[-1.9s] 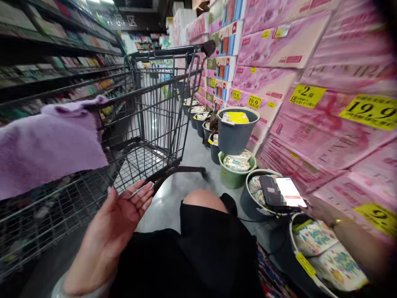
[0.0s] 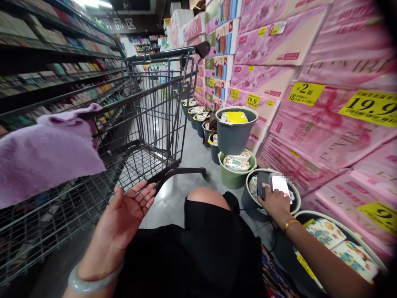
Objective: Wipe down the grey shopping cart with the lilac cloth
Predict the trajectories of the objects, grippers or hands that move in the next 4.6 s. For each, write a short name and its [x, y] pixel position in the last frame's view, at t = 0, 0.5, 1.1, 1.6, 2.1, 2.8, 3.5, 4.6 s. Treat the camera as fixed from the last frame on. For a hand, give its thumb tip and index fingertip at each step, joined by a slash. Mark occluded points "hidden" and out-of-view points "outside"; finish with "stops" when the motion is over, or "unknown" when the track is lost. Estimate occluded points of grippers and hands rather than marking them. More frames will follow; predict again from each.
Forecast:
lilac cloth: [51, 154] [51, 154] [51, 154] [68, 154] [4, 169] [9, 177] [35, 176] [26, 195]
grey wire shopping cart: [115, 157] [115, 157] [115, 157] [130, 147] [120, 149] [106, 150] [104, 157] [116, 150]
left hand: [122, 184]/[146, 181] [123, 184]/[147, 182] outside outside outside outside outside outside
right hand: [258, 195]/[268, 188] [254, 189]/[262, 182] [90, 179]/[62, 139] [38, 126]/[48, 133] outside outside [16, 201]/outside [11, 218]/outside

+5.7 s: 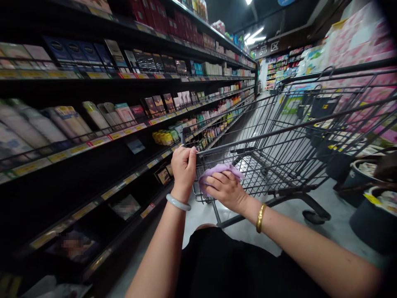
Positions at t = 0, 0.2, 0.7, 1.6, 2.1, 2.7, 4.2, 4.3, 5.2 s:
lilac cloth: [218, 175] [219, 167] [223, 165] [224, 170] [219, 187] [223, 183] [244, 165] [253, 154] [253, 153]
left hand: [194, 150]/[198, 160] [194, 150]/[198, 160] [195, 150]/[198, 160] [195, 152]/[200, 158] [196, 154]/[200, 158] [196, 154]/[200, 158] [238, 141]/[230, 152] [238, 142]/[229, 153] [236, 146]/[222, 155]
right hand: [208, 185]/[203, 186] [209, 176]/[204, 173] [212, 176]/[206, 172] [213, 184]/[208, 181] [204, 201]/[201, 199] [211, 195]/[208, 194] [239, 167]/[236, 167] [245, 160]/[245, 158] [243, 162]/[242, 158]

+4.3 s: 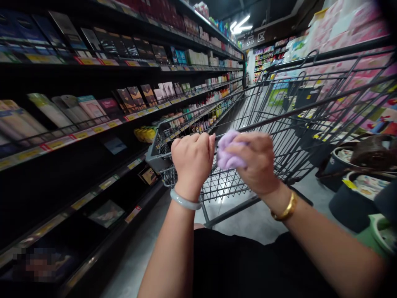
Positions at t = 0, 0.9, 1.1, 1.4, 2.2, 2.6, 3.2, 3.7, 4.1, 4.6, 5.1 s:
lilac cloth: [233, 151] [234, 149] [223, 167] [223, 159] [229, 154] [226, 150] [247, 132] [246, 133] [254, 130] [242, 139] [248, 133]
grey wire shopping cart: [248, 142] [249, 145] [246, 147] [242, 145] [237, 146] [236, 145] [239, 145] [239, 145] [239, 144] [238, 146] [237, 146]
left hand: [215, 137]/[207, 150] [213, 141]/[200, 153] [210, 142]/[197, 152] [204, 142]/[192, 152] [211, 144]/[213, 138] [209, 143]/[210, 140] [209, 142]/[207, 142] [222, 139]/[218, 137] [216, 138]/[212, 141] [213, 139]/[210, 137] [225, 141]/[225, 133]
right hand: [225, 158]/[224, 155] [222, 160]/[221, 156] [211, 177]/[208, 175] [217, 167]/[214, 166] [218, 161]/[214, 161] [222, 152]/[218, 150] [238, 139]/[237, 133] [239, 137]/[237, 132] [246, 136]/[245, 129] [234, 144]/[230, 141] [240, 141]/[238, 135]

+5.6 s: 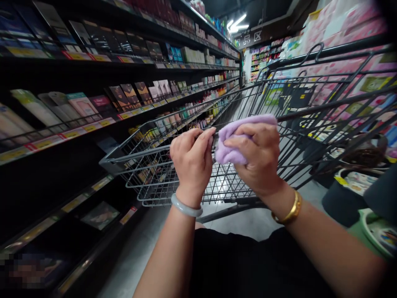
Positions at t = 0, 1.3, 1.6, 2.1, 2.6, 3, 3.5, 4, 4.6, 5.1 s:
lilac cloth: [242, 139] [227, 173] [225, 179] [226, 183] [225, 190] [232, 192] [251, 180] [249, 173] [256, 159] [253, 167]
grey wire shopping cart: [233, 144] [227, 148] [223, 148] [221, 149] [220, 151] [217, 153] [223, 149] [228, 148] stops
left hand: [209, 140]/[213, 131] [206, 144]/[206, 131] [206, 145]/[208, 131] [205, 146]/[207, 131] [205, 147]/[207, 131] [207, 147]/[207, 131] [238, 158]/[249, 148] [240, 156]/[246, 145] stops
right hand: [224, 152]/[223, 147] [210, 191]/[206, 190] [208, 195]/[204, 193] [203, 200]/[202, 199] [206, 202]/[206, 202] [221, 201]/[221, 200] [230, 189]/[228, 189] [246, 174]/[239, 173] [249, 167]/[245, 164] [249, 169]/[244, 167]

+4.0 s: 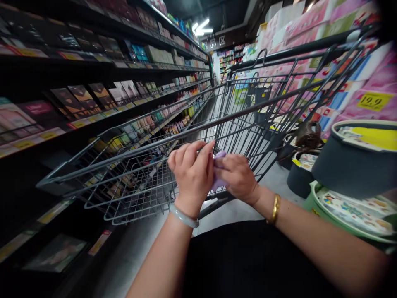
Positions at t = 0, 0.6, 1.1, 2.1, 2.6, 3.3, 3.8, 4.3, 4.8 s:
lilac cloth: [221, 171] [225, 156] [224, 163] [237, 150] [237, 155] [249, 133] [253, 123] [244, 127] [233, 151]
left hand: [209, 155]/[214, 144] [208, 154]/[213, 143] [209, 155]/[212, 143] [209, 154]/[212, 143] [210, 155]/[211, 143] [209, 154]/[209, 143] [213, 153]/[212, 140] [227, 148]/[224, 135] [215, 151]/[213, 140]
right hand: [218, 172]/[212, 172] [220, 165]/[216, 162] [220, 166]/[216, 165] [228, 159]/[227, 153] [233, 157]/[233, 153] [240, 139]/[244, 126] [249, 125]/[253, 115] [247, 127]/[249, 119] [232, 155]/[230, 149]

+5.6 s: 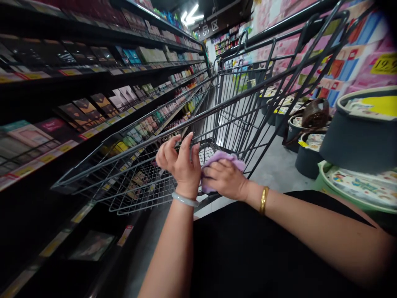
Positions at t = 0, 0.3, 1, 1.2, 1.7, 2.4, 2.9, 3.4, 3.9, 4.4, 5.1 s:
lilac cloth: [221, 167] [215, 172] [218, 177] [218, 177] [213, 172] [226, 157] [231, 151] [224, 162] [254, 132] [305, 62] [264, 128]
grey wire shopping cart: [195, 137] [196, 135] [198, 135] [198, 133] [192, 137] [194, 139] [195, 138] [193, 140] [189, 137] [185, 147] [184, 148]
left hand: [197, 144]/[191, 134] [194, 160]/[189, 156] [197, 173]/[197, 176] [197, 173]/[197, 174] [192, 170]/[191, 166] [188, 167]/[185, 163] [187, 167]/[186, 168] [187, 167]/[185, 167] [227, 146]/[227, 140] [256, 76]/[234, 107] [240, 82]/[223, 108]
right hand: [208, 179]/[205, 179] [203, 182]/[199, 182] [195, 191]/[189, 190] [196, 191]/[193, 190] [210, 177]/[206, 176] [222, 162]/[219, 159] [229, 157]/[224, 153] [229, 160]/[222, 156] [249, 138]/[244, 132] [289, 85]/[291, 67] [258, 138]/[247, 135]

